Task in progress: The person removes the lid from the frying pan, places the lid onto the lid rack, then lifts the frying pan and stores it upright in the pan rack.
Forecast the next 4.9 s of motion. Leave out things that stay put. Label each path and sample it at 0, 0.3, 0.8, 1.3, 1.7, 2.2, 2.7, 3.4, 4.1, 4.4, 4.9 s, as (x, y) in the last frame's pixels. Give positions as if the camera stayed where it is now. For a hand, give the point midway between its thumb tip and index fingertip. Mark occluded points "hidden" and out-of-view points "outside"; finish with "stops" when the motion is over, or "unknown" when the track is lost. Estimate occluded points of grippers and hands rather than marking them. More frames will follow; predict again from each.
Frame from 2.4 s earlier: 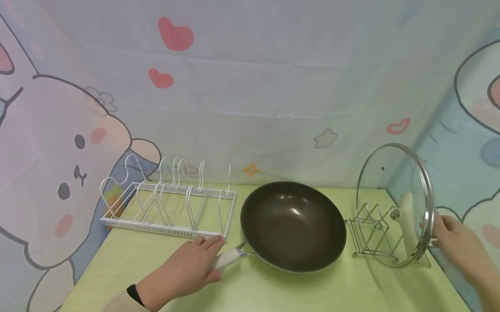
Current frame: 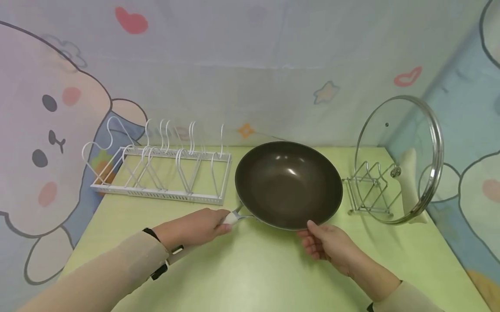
white frying pan with dark interior: (287, 186) (286, 186) (285, 185) (285, 183) (283, 178) (281, 172) (277, 171) stops
left hand: (230, 223) (232, 223) (234, 224) (237, 226) (242, 225) (257, 226) (273, 221) (281, 223) (285, 215) (287, 213) (289, 212)
right hand: (296, 224) (297, 224) (300, 221) (302, 219) (304, 210) (310, 197) (315, 188) (315, 184) (315, 183) (315, 182) (312, 191)

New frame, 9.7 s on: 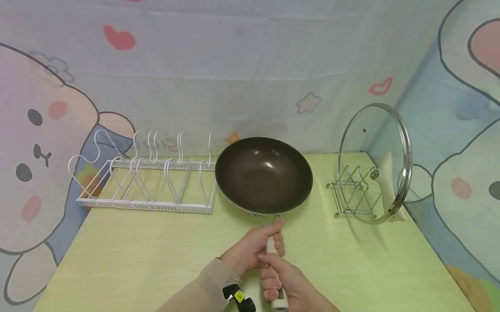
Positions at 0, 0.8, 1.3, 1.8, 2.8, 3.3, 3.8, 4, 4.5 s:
right hand: (262, 255) (263, 257) (267, 262) stops

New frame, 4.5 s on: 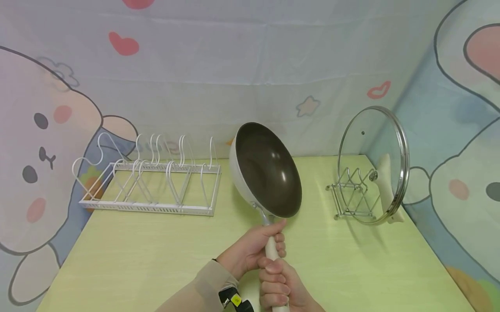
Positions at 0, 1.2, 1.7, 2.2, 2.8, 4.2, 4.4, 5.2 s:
white frying pan with dark interior: (266, 172) (262, 168) (262, 166) (262, 167) (262, 165) (270, 157) (269, 151) (256, 136)
left hand: (278, 222) (277, 220) (277, 219) (277, 220) (276, 220) (278, 219) (277, 215) (266, 200)
right hand: (270, 262) (271, 262) (271, 261) (272, 264) (273, 265) (281, 264) (279, 260) (267, 247)

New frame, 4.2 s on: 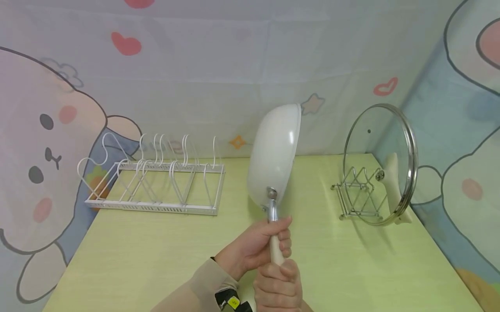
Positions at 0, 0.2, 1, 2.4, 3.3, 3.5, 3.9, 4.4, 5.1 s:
white frying pan with dark interior: (273, 157) (273, 151) (260, 135) (221, 107) (201, 93) (198, 95) (193, 97) (187, 100) (185, 107)
left hand: (282, 219) (281, 215) (269, 201) (233, 185) (215, 177) (210, 177) (205, 177) (198, 178) (197, 182)
right hand: (285, 266) (283, 262) (271, 249) (231, 243) (207, 238) (204, 237) (198, 236) (192, 238) (188, 240)

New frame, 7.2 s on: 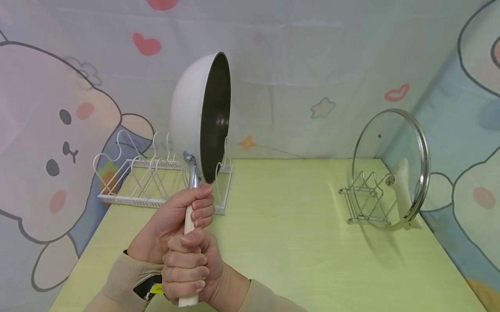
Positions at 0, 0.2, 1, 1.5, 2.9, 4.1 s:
white frying pan with dark interior: (201, 119) (201, 122) (204, 128) (207, 133) (212, 144) (213, 155)
left hand: (208, 190) (207, 191) (210, 196) (214, 199) (218, 205) (220, 213)
right hand: (194, 242) (195, 242) (198, 245) (202, 247) (206, 250) (206, 257)

